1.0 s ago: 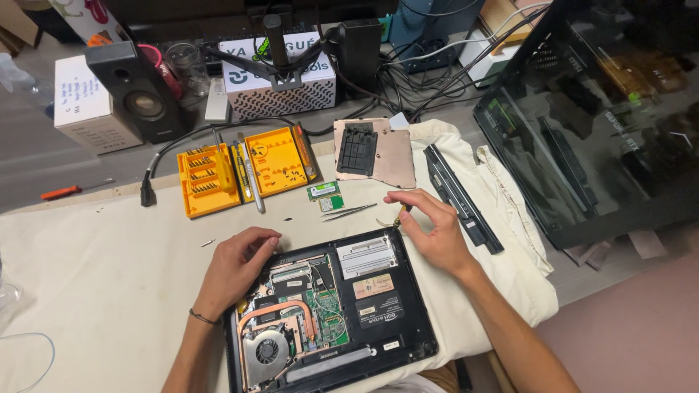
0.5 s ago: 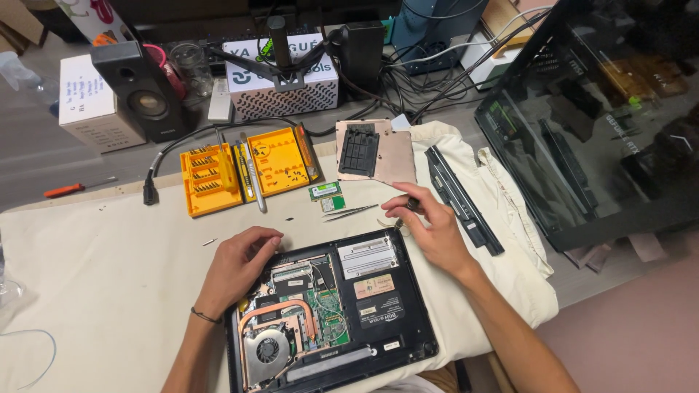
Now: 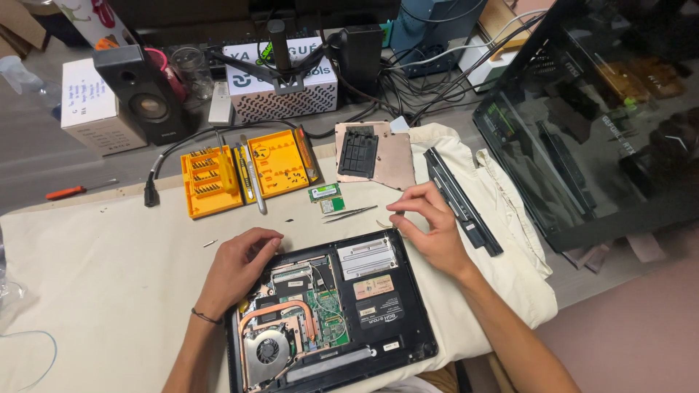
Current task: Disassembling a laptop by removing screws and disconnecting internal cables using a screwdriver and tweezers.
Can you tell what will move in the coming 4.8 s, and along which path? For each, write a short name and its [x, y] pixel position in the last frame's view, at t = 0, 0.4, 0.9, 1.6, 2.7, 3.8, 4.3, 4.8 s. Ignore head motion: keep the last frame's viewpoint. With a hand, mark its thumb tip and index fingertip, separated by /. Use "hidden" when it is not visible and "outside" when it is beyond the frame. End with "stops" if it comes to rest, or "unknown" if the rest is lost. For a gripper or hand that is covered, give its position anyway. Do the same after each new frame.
black and yellow precision screwdriver: [402, 213] [406, 213] [406, 212] [406, 214] [419, 204] [410, 227] stops
metal tweezers: [351, 213] [351, 213] [351, 213] [351, 213] [351, 213] [412, 213] [411, 225] [412, 226]
right hand: [395, 215]/[390, 206] [403, 210]/[413, 204] [400, 214]/[410, 206] [405, 217]/[416, 206] [419, 211]/[434, 200] [413, 217]/[409, 213] [421, 227]/[419, 225] [421, 227]/[420, 225]

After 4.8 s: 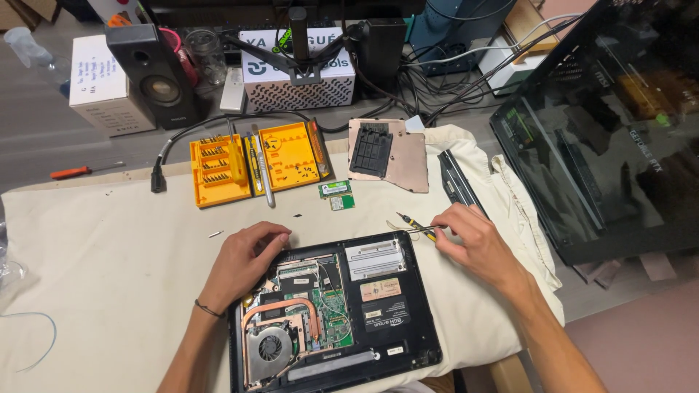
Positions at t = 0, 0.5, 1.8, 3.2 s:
metal tweezers: [425, 228] [425, 228] [381, 188] [374, 201]
right hand: [433, 229]/[431, 227] [433, 229]/[431, 226] [393, 186]/[390, 184] [387, 200]/[385, 198]

